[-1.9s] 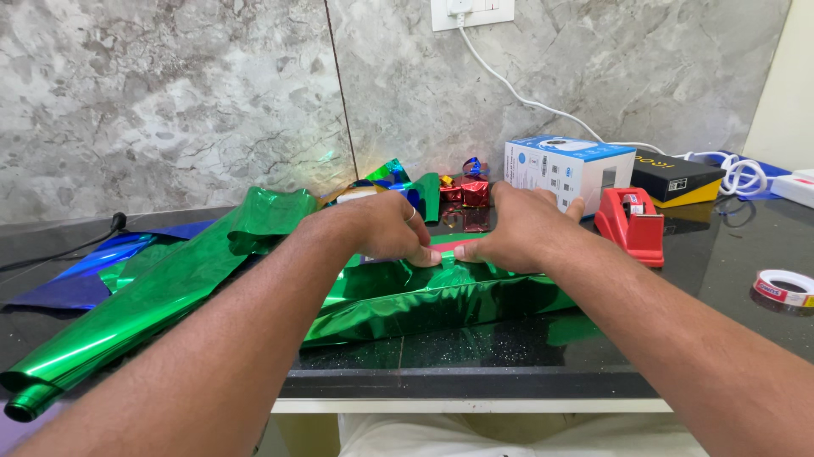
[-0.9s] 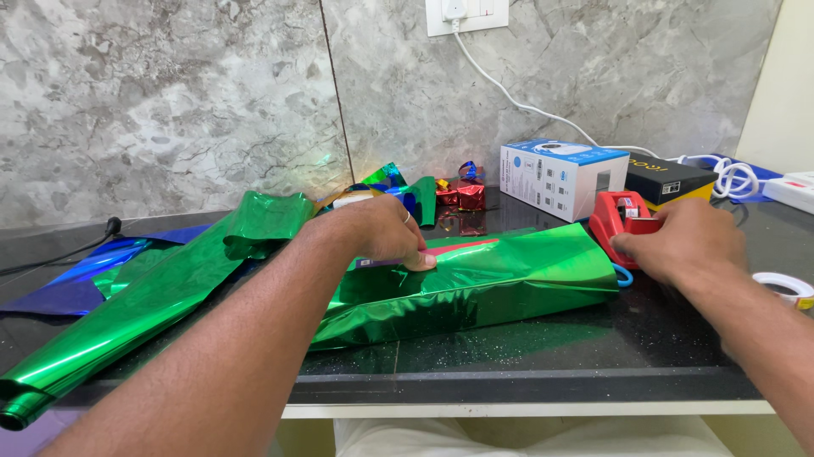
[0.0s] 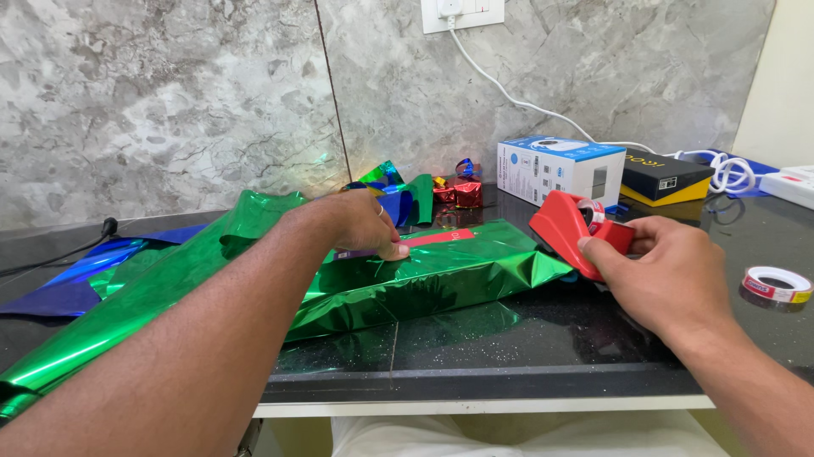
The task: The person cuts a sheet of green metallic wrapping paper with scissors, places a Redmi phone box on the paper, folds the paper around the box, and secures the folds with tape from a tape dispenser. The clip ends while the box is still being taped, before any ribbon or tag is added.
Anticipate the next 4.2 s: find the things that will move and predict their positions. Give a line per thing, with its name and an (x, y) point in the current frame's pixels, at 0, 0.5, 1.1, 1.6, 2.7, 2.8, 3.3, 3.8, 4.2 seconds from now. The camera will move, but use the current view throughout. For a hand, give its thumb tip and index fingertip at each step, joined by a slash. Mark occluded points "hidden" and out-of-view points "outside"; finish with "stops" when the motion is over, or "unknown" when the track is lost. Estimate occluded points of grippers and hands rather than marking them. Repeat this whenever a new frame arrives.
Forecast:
red tape dispenser: (580, 234) (549, 216) (570, 219) (561, 234) (579, 240) stops
blue-handled scissors: hidden hidden (712, 255) (667, 252) stops
right hand: (586, 246)/(617, 242) (562, 217)/(568, 229) (578, 230)/(604, 219) (565, 254)/(596, 241) (573, 236)/(592, 233) (569, 229)/(593, 235) (577, 240)/(583, 222) (585, 206)/(605, 227) (618, 220)/(616, 231)

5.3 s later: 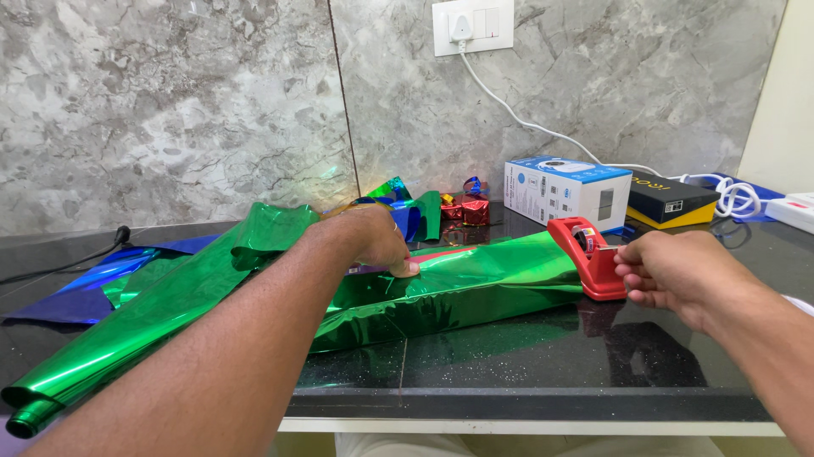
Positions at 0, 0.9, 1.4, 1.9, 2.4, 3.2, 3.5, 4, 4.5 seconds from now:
green metallic wrapping paper sheet: (443, 291) (444, 291) (445, 293) (448, 290) (444, 290) (439, 295) (437, 298) (431, 298) (427, 299)
piece of clear tape: (610, 248) (589, 240) (518, 201) (348, 106) (411, 199) (419, 238) (421, 249) (423, 257) (425, 261)
left hand: (414, 276)/(402, 263) (414, 277)/(403, 263) (416, 280)/(399, 265) (418, 277)/(391, 260) (416, 276)/(383, 257) (415, 278)/(385, 262) stops
right hand: (623, 251)/(618, 261) (597, 235)/(594, 248) unknown

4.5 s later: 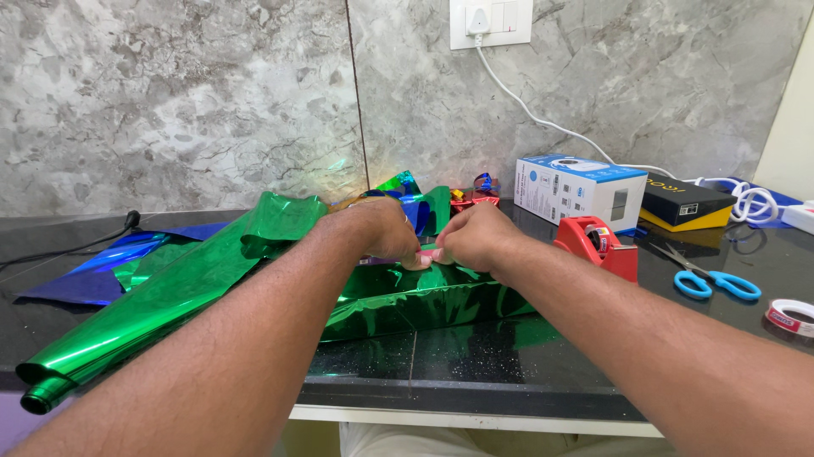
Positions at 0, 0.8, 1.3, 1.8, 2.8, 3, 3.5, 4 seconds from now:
green metallic wrapping paper sheet: (435, 293) (435, 293) (428, 295) (425, 296) (422, 296) (421, 297) (421, 301) (421, 304)
left hand: (427, 272)/(388, 257) (420, 259)/(411, 257) (408, 258)/(395, 257) (408, 257)/(388, 252) (409, 256)/(394, 250) (406, 255)/(396, 255) (402, 255)/(395, 257) (422, 240)/(413, 247)
right hand: (435, 258)/(442, 243) (479, 216)/(481, 209) (450, 318)/(467, 266) (450, 321)/(465, 266) (452, 321)/(467, 267) (451, 322)/(467, 268) (451, 328)/(464, 269) (443, 319)/(459, 269)

